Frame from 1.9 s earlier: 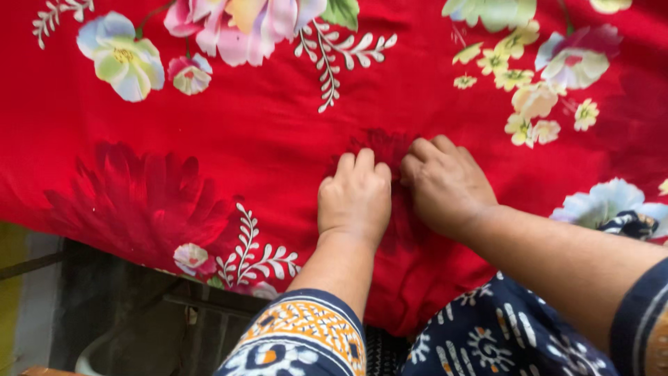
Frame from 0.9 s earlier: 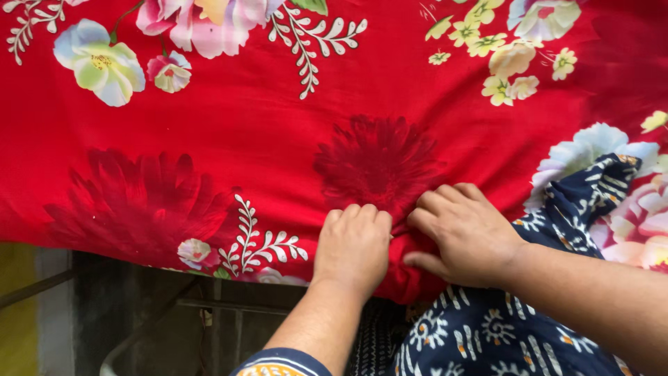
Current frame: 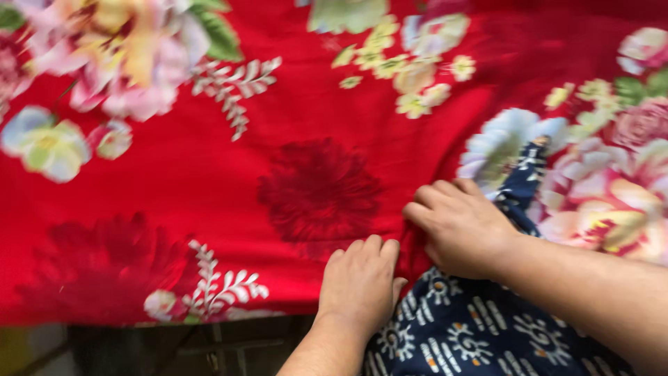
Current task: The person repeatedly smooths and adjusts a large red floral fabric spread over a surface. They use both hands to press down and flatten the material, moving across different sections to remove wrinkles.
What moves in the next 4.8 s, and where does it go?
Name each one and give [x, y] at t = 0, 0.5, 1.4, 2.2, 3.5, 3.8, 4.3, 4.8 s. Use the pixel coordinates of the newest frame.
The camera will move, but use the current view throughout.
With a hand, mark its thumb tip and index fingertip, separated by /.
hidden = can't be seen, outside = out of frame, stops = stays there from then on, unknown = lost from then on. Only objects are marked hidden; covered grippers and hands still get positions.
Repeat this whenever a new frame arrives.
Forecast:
red floral bedsheet: [303, 157] [372, 143] [400, 164] [437, 162] [541, 120] [560, 117] [545, 114] [564, 100]
left hand: [401, 284]/[388, 259] [449, 290]/[444, 275] [441, 232]/[432, 223] [514, 273]/[491, 236] [626, 134]/[613, 126] outside/[649, 134] [652, 162]/[636, 104] [658, 171]/[634, 103]
right hand: [433, 243]/[407, 215] [446, 218]/[441, 214] [468, 258]/[467, 212] [566, 270]/[562, 239] [660, 157]/[667, 152] outside outside outside

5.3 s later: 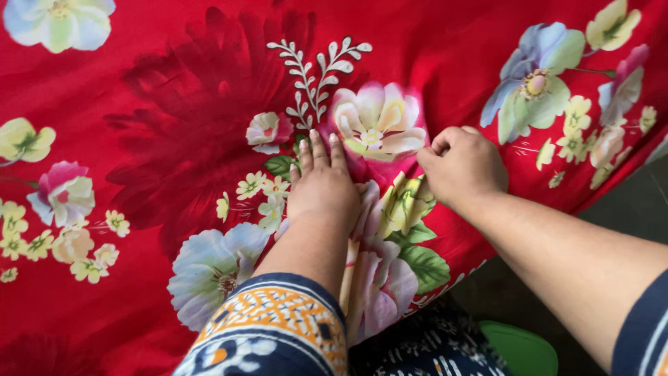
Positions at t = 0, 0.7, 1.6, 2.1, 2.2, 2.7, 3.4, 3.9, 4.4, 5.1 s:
red floral bedsheet: [266, 162] [252, 161] [280, 156] [299, 158] [296, 161] [270, 170] [251, 171] [259, 159] [269, 150] [281, 97]
left hand: [367, 183]/[330, 129] [361, 184]/[318, 105] [418, 246]/[403, 214] [430, 226]/[418, 229] [437, 217]/[424, 219] [384, 177]/[349, 142] [344, 113]/[334, 102] [354, 119]/[333, 71] [347, 114]/[335, 77] [347, 116]/[332, 76]
right hand: [422, 151]/[435, 156] [419, 197]/[450, 188] [437, 233]/[437, 213] [463, 218]/[453, 211] [471, 218]/[466, 211] [411, 177]/[434, 138] [415, 128]/[439, 92] [464, 82]/[479, 81] [479, 87]/[508, 84] [518, 74]/[539, 73]

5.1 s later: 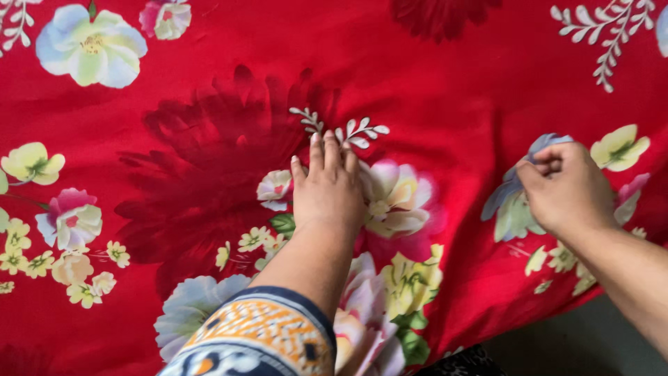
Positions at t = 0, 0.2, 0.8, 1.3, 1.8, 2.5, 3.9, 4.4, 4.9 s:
red floral bedsheet: [292, 146] [363, 131] [392, 131] [400, 154] [402, 156] [411, 157] [595, 74] [606, 74] [609, 68]
left hand: [353, 179]/[345, 138] [463, 190]/[455, 179] [480, 222]/[474, 217] [486, 219]/[482, 214] [516, 215]/[507, 204] [551, 244]/[538, 236] outside/[645, 195] outside outside
right hand: [521, 165]/[541, 166] [507, 199]/[527, 174] [551, 258]/[549, 253] [551, 250]/[542, 247] [583, 246]/[573, 237] [616, 221]/outside outside/[663, 203] outside outside

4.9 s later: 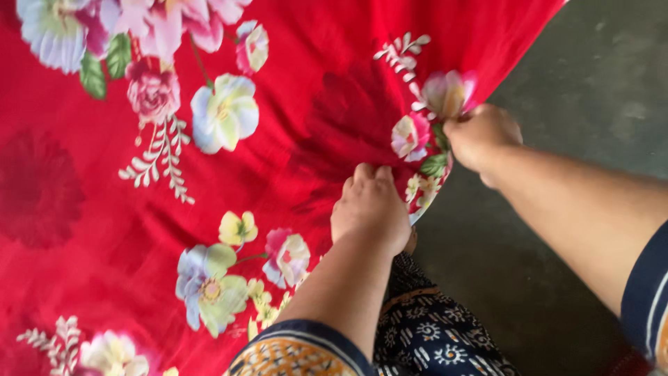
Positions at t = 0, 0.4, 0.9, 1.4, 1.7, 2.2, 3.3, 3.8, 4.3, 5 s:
red floral bedsheet: [224, 162] [257, 146] [261, 135] [265, 135] [278, 117] [309, 33] [304, 30] [222, 124] stops
left hand: [391, 200]/[382, 176] [427, 142]/[392, 151] [451, 123]/[421, 116] [440, 122]/[423, 115] [476, 69]/[472, 60] outside [518, 42]/[515, 9] [362, 229]/[332, 184] [266, 274]/[245, 242] [134, 316]/[71, 302]
right hand: [447, 119]/[463, 121] [519, 73]/[521, 80] [499, 41]/[513, 64] [511, 25]/[523, 35] [526, 11]/[541, 12] outside outside [367, 194]/[346, 160] [314, 238]/[292, 211] [165, 293]/[139, 257]

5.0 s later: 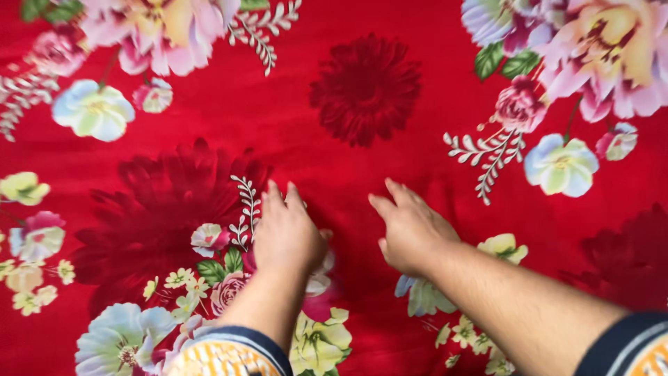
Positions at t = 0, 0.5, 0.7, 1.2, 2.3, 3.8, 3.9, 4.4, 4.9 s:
red floral bedsheet: [329, 172] [319, 177] [310, 181] [291, 165] [115, 277] [59, 272] [62, 275] [67, 276] [80, 228]
left hand: [329, 235]/[285, 180] [305, 214]/[277, 167] [301, 211]/[275, 166] [294, 200]/[282, 162] [183, 300]/[131, 270] [89, 298]/[5, 262] [88, 299]/[3, 261] [53, 261]/outside [81, 196]/outside
right hand: [386, 243]/[374, 194] [356, 228]/[339, 154] [354, 226]/[336, 153] [358, 223]/[340, 152] [202, 318]/[175, 248] [91, 228]/[92, 205] [93, 219]/[102, 211] [100, 200]/[113, 192] [107, 210]/[111, 196]

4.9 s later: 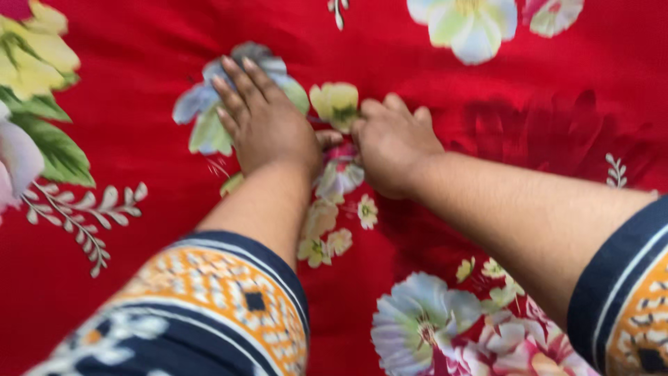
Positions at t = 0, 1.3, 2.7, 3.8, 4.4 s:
red floral bedsheet: [339, 178] [360, 64] [227, 47] [221, 34] [227, 53]
left hand: [338, 133]/[236, 55] [333, 158]/[245, 85] [350, 51]/outside [354, 37]/outside [357, 37]/outside
right hand: [363, 158]/[359, 138] [381, 133]/[376, 97] outside outside outside

